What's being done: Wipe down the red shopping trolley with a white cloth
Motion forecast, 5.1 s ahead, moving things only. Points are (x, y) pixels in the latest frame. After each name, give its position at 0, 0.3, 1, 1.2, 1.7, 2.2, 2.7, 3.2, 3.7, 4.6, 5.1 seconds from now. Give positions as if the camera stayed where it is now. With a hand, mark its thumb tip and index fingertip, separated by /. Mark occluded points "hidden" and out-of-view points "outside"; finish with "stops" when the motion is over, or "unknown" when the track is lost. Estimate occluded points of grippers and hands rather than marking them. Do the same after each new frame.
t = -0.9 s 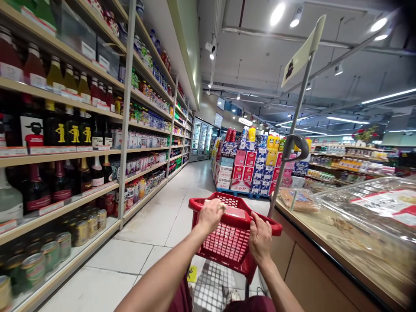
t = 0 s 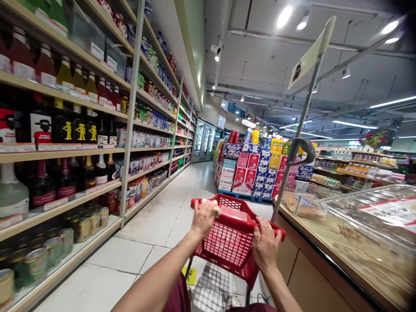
white cloth: (216, 210) (217, 212) (250, 222) (215, 204) (218, 207) (243, 218) (234, 215) (243, 222) (246, 228) (244, 222) (252, 227)
left hand: (220, 213)/(224, 206) (223, 215)/(228, 208) (243, 222)/(248, 216) (222, 208)/(226, 206) (222, 208)/(226, 206) (234, 215)/(240, 211) (216, 215)/(217, 205) stops
right hand: (255, 230)/(254, 218) (260, 226)/(258, 216) (261, 228)/(258, 216) (268, 229)/(264, 217) (262, 225)/(258, 214) (256, 221)/(253, 210) (239, 219)/(236, 210) (252, 215)/(246, 214) (251, 213)/(246, 213) (250, 220)/(248, 210) (260, 223)/(254, 214)

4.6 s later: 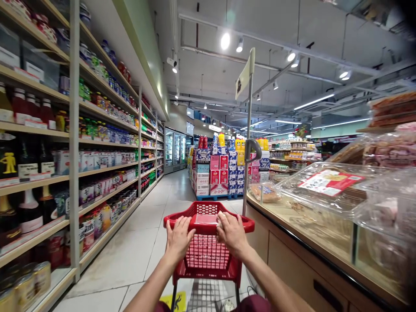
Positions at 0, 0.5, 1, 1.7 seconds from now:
white cloth: (220, 228) (228, 230) (242, 226) (233, 221)
right hand: (224, 224)/(222, 214) (234, 224)/(228, 216) (240, 222)/(235, 215) (237, 217)/(234, 213)

